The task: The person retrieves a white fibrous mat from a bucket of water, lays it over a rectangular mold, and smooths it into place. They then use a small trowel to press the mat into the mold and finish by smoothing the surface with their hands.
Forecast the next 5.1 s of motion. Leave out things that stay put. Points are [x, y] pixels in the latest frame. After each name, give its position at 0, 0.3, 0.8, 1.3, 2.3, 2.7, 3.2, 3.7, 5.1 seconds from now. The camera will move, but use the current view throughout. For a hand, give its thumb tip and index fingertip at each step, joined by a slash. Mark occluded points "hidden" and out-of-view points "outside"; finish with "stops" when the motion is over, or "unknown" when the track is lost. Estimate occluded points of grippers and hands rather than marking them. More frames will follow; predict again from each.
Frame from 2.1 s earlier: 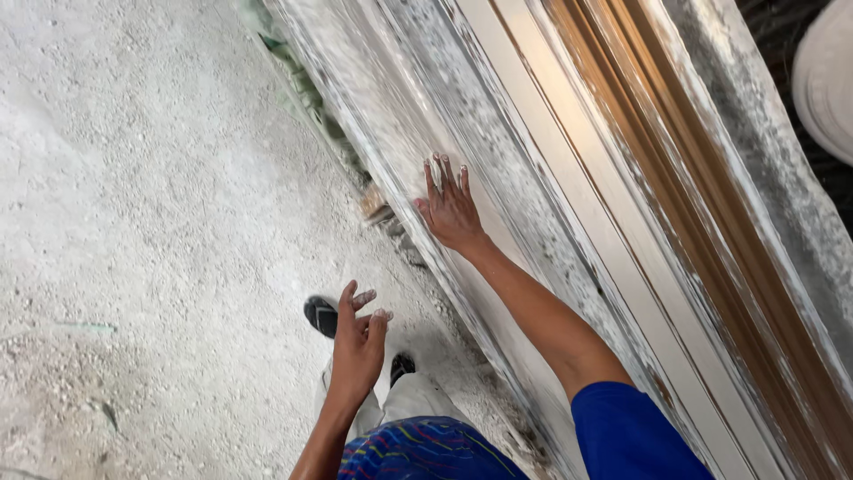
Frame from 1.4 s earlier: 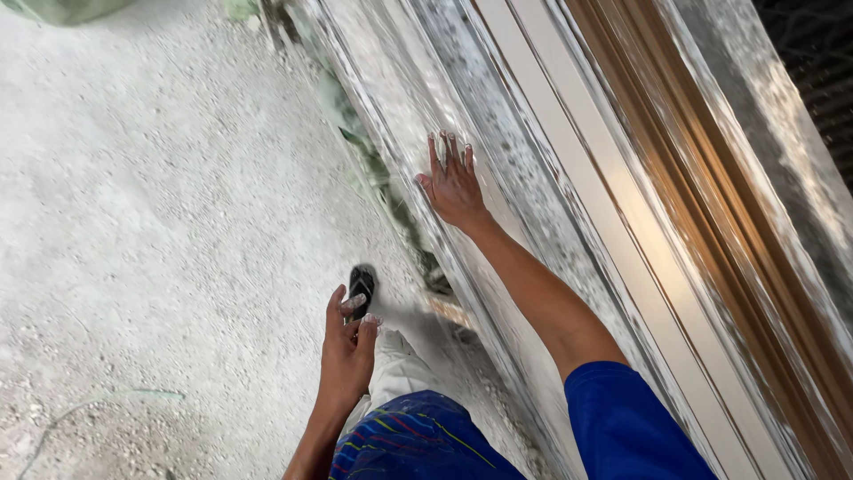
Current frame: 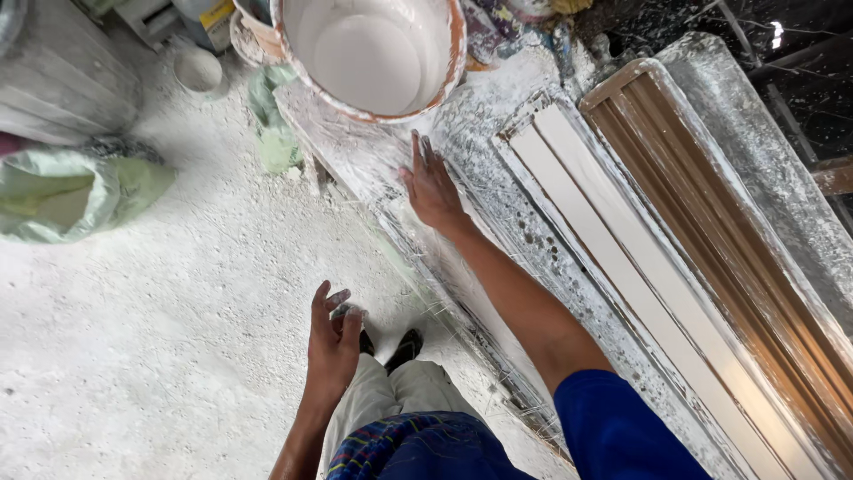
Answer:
white fibrous mat: [473, 280] [474, 280] [485, 252] [534, 296] [535, 320] [569, 377] [605, 418] outside outside
left hand: [353, 311]/[325, 283] [348, 285]/[319, 256] [372, 221]/[351, 191] [412, 144]/[431, 123] [411, 142]/[453, 160] [493, 250]/[529, 279] [566, 346]/[598, 366] [638, 452]/[676, 467] outside
right hand: [402, 171]/[416, 137] [411, 223]/[412, 185] [391, 212]/[392, 173] [401, 195]/[417, 165] [451, 226]/[485, 224] [508, 302]/[539, 312] [578, 379]/[602, 389] outside outside

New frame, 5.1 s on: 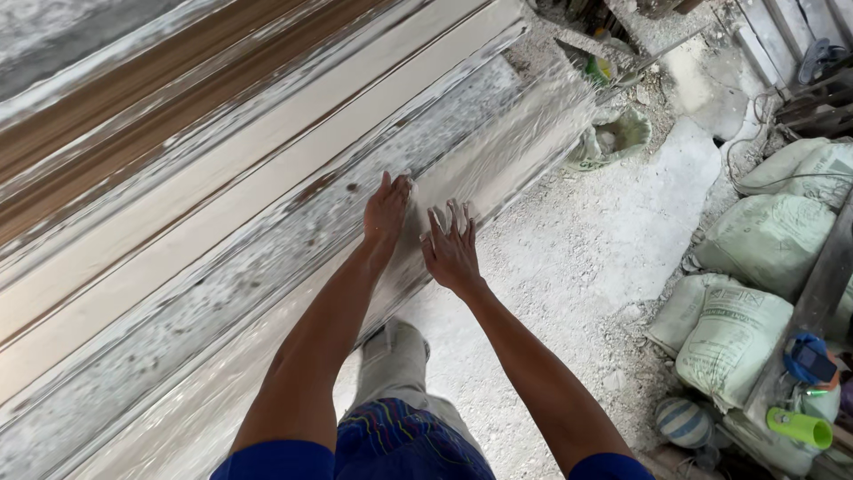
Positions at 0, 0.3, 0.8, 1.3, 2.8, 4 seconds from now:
white fibrous mat: [413, 247] [456, 218] [478, 211] [420, 218] [422, 211] [441, 193]
left hand: [397, 209]/[409, 184] [440, 174]/[458, 148] [491, 153]/[513, 126] [530, 95]/[545, 66] [509, 107]/[475, 107] [547, 70]/[541, 68]
right hand: [424, 236]/[432, 209] [481, 195]/[488, 170] [606, 148]/[587, 151] [560, 52]/[537, 66] [573, 60]/[560, 48] [582, 33]/[564, 33]

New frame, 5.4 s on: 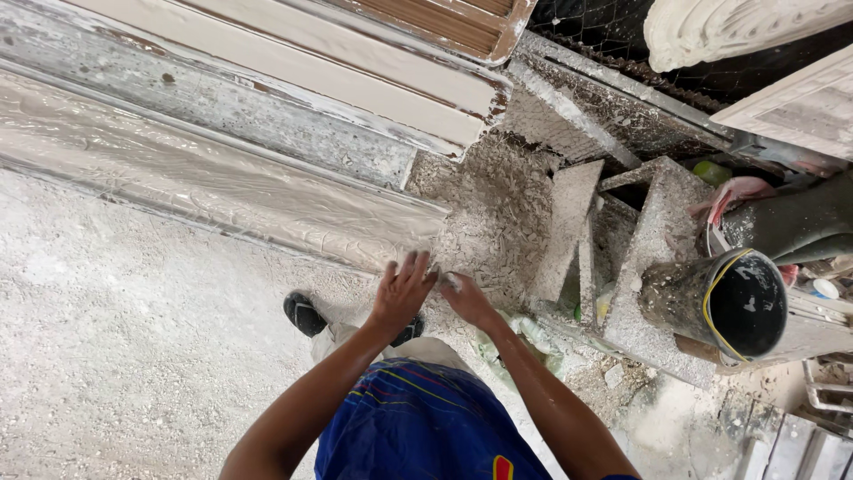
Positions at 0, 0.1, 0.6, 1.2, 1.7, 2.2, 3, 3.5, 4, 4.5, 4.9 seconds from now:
white fibrous mat: [220, 184] [220, 185] [216, 186] [187, 181] [176, 183] [151, 197] [136, 197] [137, 193] [84, 177] [41, 161] outside
left hand: [422, 288]/[429, 275] [426, 291]/[429, 283] [408, 265]/[404, 265] [395, 284]/[396, 262] [364, 313]/[361, 292] [353, 308]/[350, 287] [321, 286]/[327, 274] [293, 291]/[279, 267] [168, 252]/[151, 235] [57, 218]/[36, 200] outside
right hand: [440, 280]/[447, 276] [448, 285]/[453, 282] [423, 278]/[429, 252] [412, 272]/[410, 244] [385, 288]/[383, 247] [396, 268]/[390, 234] [353, 273]/[342, 239] [299, 266]/[282, 231] [161, 228]/[144, 193] [47, 190]/[28, 153] outside

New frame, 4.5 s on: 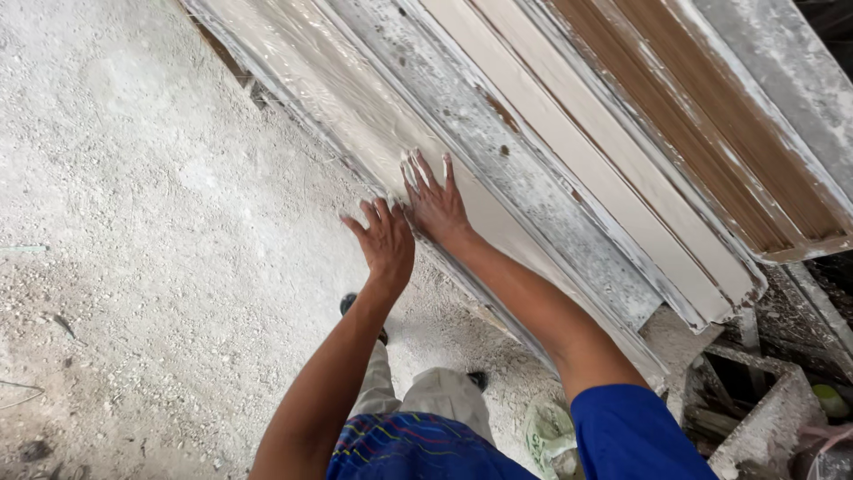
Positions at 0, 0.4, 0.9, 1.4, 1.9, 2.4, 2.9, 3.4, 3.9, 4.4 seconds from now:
white fibrous mat: [413, 180] [386, 130] [306, 71] outside outside outside outside outside outside outside
left hand: [397, 232]/[389, 208] [358, 159]/[349, 136] [284, 114]/[273, 86] [230, 30]/outside outside outside outside outside outside outside
right hand: [400, 203]/[404, 166] [361, 132]/[369, 94] [285, 84]/[287, 46] [236, 3]/outside outside outside outside outside outside outside

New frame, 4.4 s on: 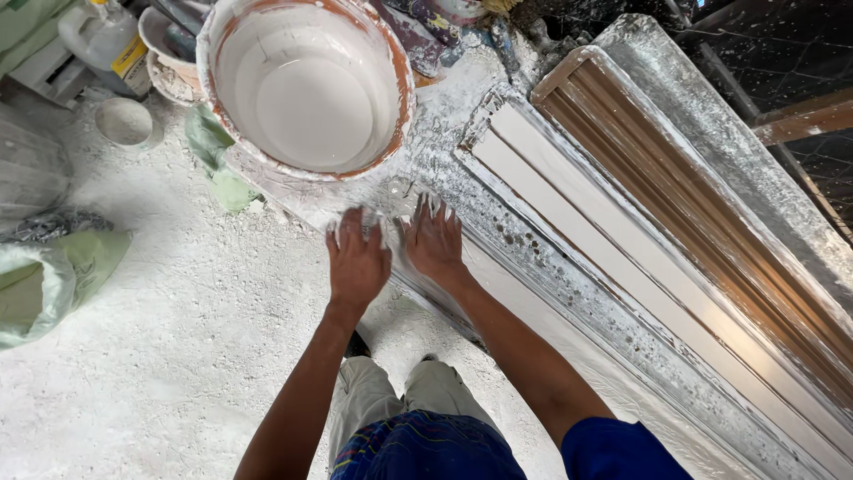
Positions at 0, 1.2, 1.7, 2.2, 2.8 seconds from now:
white fibrous mat: [533, 327] [604, 376] [602, 413] [660, 461] outside
left hand: [384, 248]/[374, 222] [354, 256]/[341, 234] [432, 391]/[427, 374] outside outside
right hand: [405, 221]/[427, 196] [455, 269]/[481, 243] [579, 388]/[595, 359] outside/[722, 459] outside

